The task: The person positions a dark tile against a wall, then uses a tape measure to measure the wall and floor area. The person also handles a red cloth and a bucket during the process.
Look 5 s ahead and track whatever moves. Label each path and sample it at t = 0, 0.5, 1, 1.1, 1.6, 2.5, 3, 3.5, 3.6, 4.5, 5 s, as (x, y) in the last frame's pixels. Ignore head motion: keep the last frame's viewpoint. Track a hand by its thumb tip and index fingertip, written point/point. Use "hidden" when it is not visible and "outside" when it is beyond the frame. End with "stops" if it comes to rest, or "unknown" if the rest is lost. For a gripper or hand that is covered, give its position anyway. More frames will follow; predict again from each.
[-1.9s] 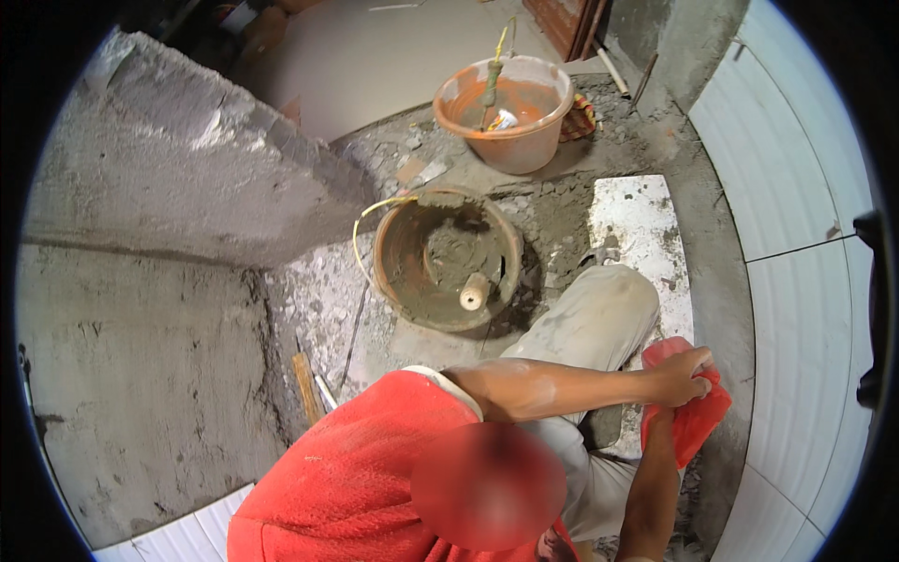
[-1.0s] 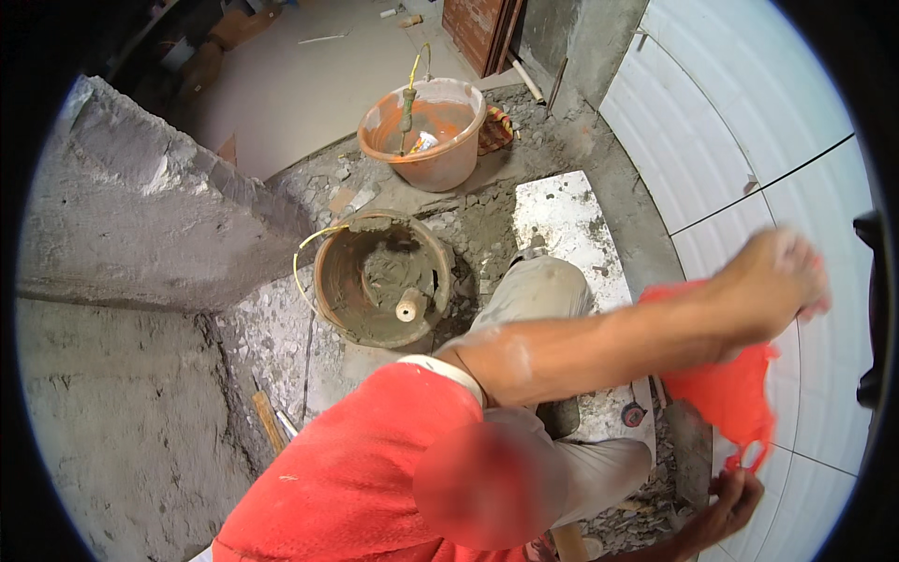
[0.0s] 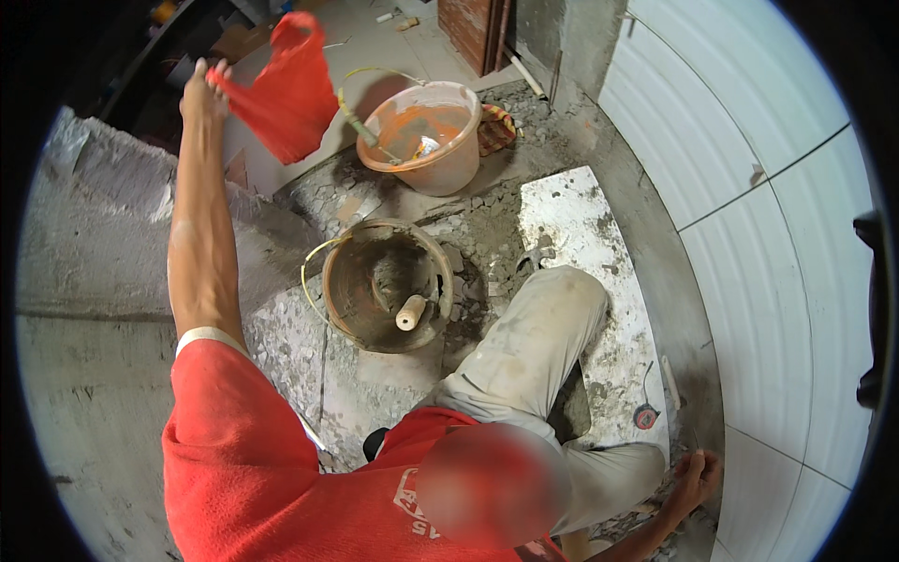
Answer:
red plastic bag: (288, 96) (328, 157) (328, 157) (328, 157) (328, 157) (328, 157) hidden hidden hidden hidden hidden
red and black tape measure: (645, 417) (645, 417) (645, 417) (645, 417) (645, 417) (645, 417) (648, 401) (661, 422) (658, 435) outside (704, 560)
claw hammer: (531, 261) (531, 261) (547, 275) (550, 278) (564, 291) (647, 385) (643, 446) (648, 500) (663, 523) hidden outside
left hand: (206, 63)/(220, 66) (288, 111)/(292, 118) (669, 415)/(678, 412) (657, 417)/(664, 418) (630, 328)/(621, 321) (733, 410)/(739, 415) (683, 465)/(706, 449) (719, 505)/(726, 485) (736, 535)/(738, 509) unknown
right hand: (702, 452)/(695, 457) (686, 433)/(683, 436) (671, 434)/(674, 433) (666, 435)/(670, 432) (602, 351)/(607, 343) (678, 423)/(681, 428) (673, 483)/(665, 485) (701, 559)/(685, 559) outside unknown

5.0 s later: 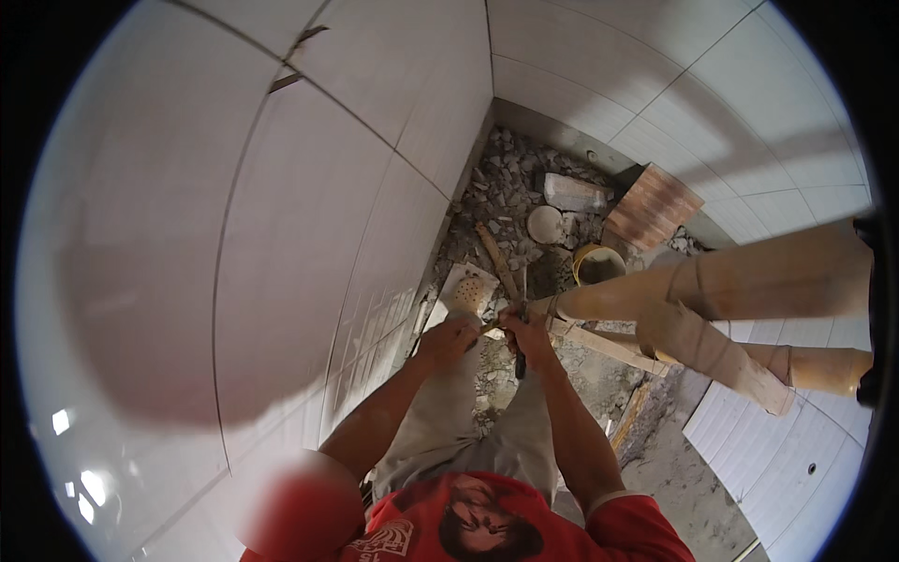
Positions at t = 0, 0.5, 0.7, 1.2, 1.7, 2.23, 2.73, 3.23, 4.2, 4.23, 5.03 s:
red and black tape measure: (478, 327) (493, 271) (502, 269) (513, 253) (523, 251) (492, 196) (448, 138) (445, 142) (438, 168) (438, 168) (434, 143)
claw hammer: (524, 302) (533, 266) (533, 268) (543, 261) (538, 264) (540, 273) stops
left hand: (473, 331)/(468, 333) (488, 259)/(478, 262) (499, 259)/(487, 264) (506, 263)/(496, 260) (514, 265)/(510, 264) (504, 248)/(492, 234) (469, 216)/(463, 209) (467, 208)/(464, 201) stops
right hand: (505, 319)/(505, 319) (508, 258)/(510, 259) (507, 262)/(508, 263) (516, 270)/(520, 272) (516, 268)/(516, 266) (523, 261)/(518, 262) (490, 227)/(487, 229) (468, 211)/(469, 212) stops

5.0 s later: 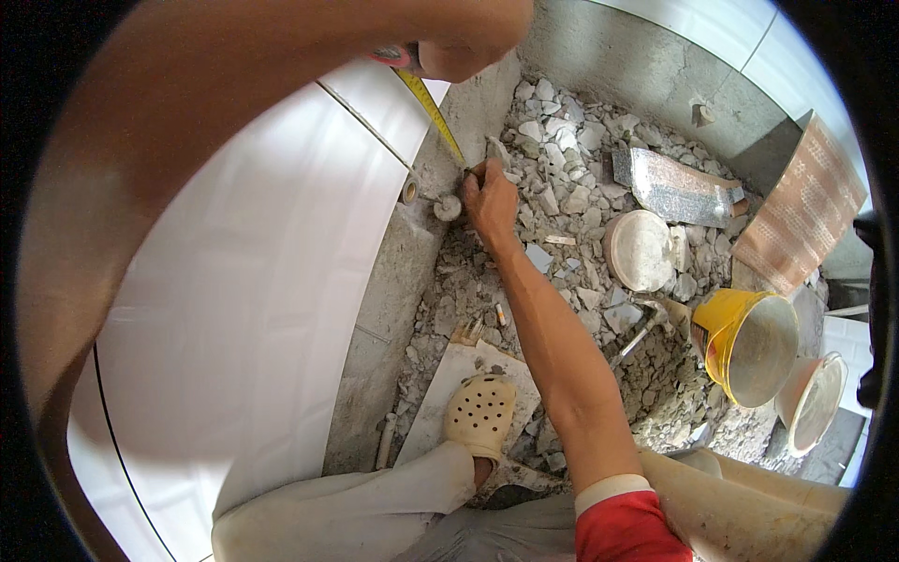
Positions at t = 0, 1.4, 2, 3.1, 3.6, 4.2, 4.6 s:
red and black tape measure: (398, 59) (427, 124) (450, 100) (454, 97) stops
left hand: (422, 61)/(410, 54) (437, 83)/(439, 74) (455, 67)/(451, 59) (474, 65)/(461, 58) stops
right hand: (471, 179)/(481, 177) (472, 199)/(482, 194) (487, 176)/(492, 171) (492, 176)/(495, 168) stops

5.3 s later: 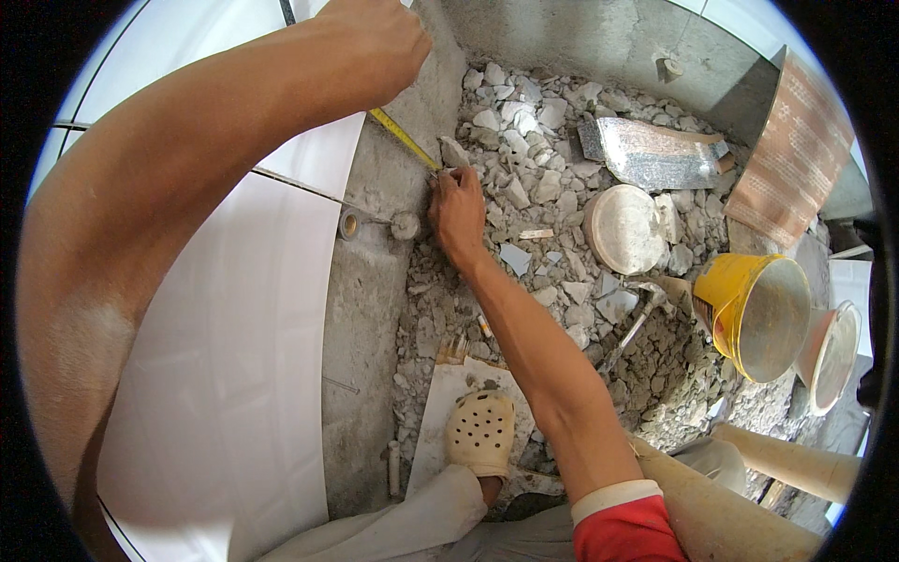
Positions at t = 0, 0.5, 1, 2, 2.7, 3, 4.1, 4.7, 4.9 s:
red and black tape measure: (375, 112) (373, 110) (373, 106) (372, 106) (368, 93) (363, 102) (354, 111) (359, 116) (386, 173)
small metal nail: hidden hidden hidden hidden hidden hidden hidden (469, 169) (512, 165)
left hand: (373, 78)/(357, 70) (370, 71)/(352, 68) (368, 73)/(355, 68) (365, 79)/(355, 70) (347, 114)/(340, 101) (348, 124)/(341, 108) (355, 137)/(350, 113) (361, 144)/(358, 113) (366, 149)/(362, 116)
right hand: (439, 183)/(444, 178) (458, 168)/(462, 166) (448, 167)/(454, 165) (443, 185)/(448, 175) (431, 183)/(435, 176) (427, 191)/(432, 184) (462, 179)/(460, 170) (473, 168)/(476, 165) (498, 161)/(499, 162)

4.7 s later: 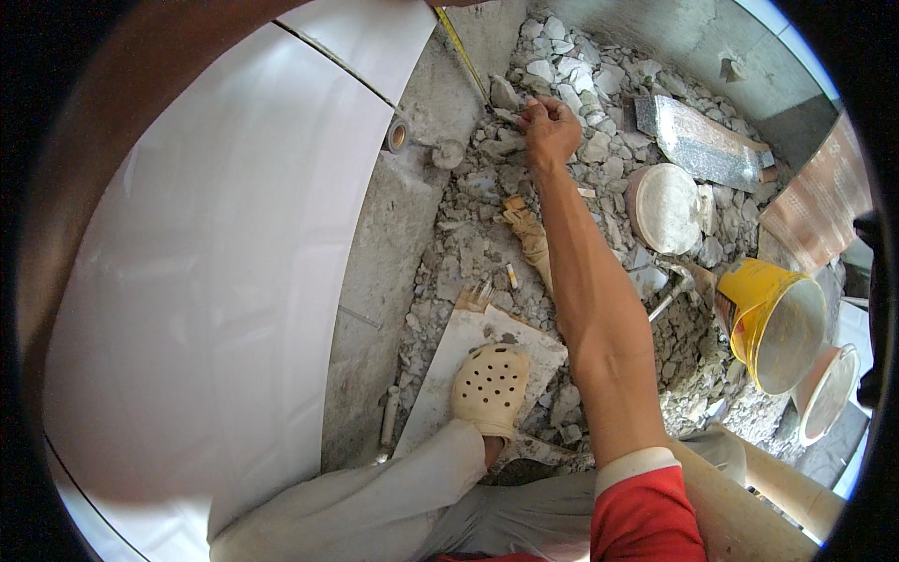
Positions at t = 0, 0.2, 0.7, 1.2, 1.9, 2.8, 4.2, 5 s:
red and black tape measure: (440, 11) (449, 83) (462, 204) (422, 290) stops
claw hammer: (666, 299) (666, 299) (666, 299) (666, 299) (644, 296) (672, 315) (521, 168) (535, 177)
small metal nail: (528, 103) (576, 107) (589, 93) (551, 146) hidden (498, 104) hidden (499, 110)
left hand: (466, 16)/outside (474, 21)/outside (458, 225)/(447, 206) (539, 150)/(545, 158) (506, 98)/(506, 104) (497, 130)/(489, 116) (507, 102)/(495, 111) (505, 122)/(492, 129)
right hand: (533, 102)/(535, 101) (562, 100)/(563, 101) (587, 106)/(590, 112) (562, 152)/(566, 154) (651, 245)/(668, 234) (647, 306)/(659, 314) (520, 155)/(516, 160) (524, 174)/(516, 183)

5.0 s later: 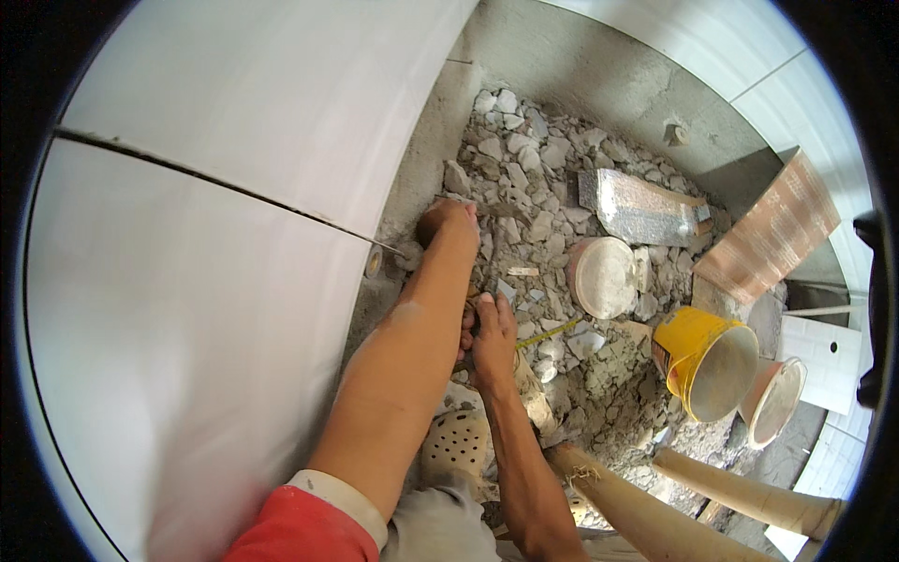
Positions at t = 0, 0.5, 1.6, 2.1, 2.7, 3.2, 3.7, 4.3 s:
claw hammer: (490, 274) (484, 259) hidden (478, 320) (462, 303) (484, 302) (530, 320) (479, 306)
left hand: (461, 211)/(448, 216) (460, 227)/(446, 221) (502, 233)/(495, 222) (669, 366)/(670, 346) (688, 368)/(688, 352) (691, 371)/(688, 361) (692, 380)/(689, 370) (676, 394)/(669, 388)
right hand: (485, 297)/(478, 301) (479, 286)/(471, 283) (489, 318)/(476, 317) (482, 322)/(473, 324) (454, 304)/(445, 313) (478, 305)/(467, 308) (496, 314)/(487, 311) (468, 309)/(458, 307)

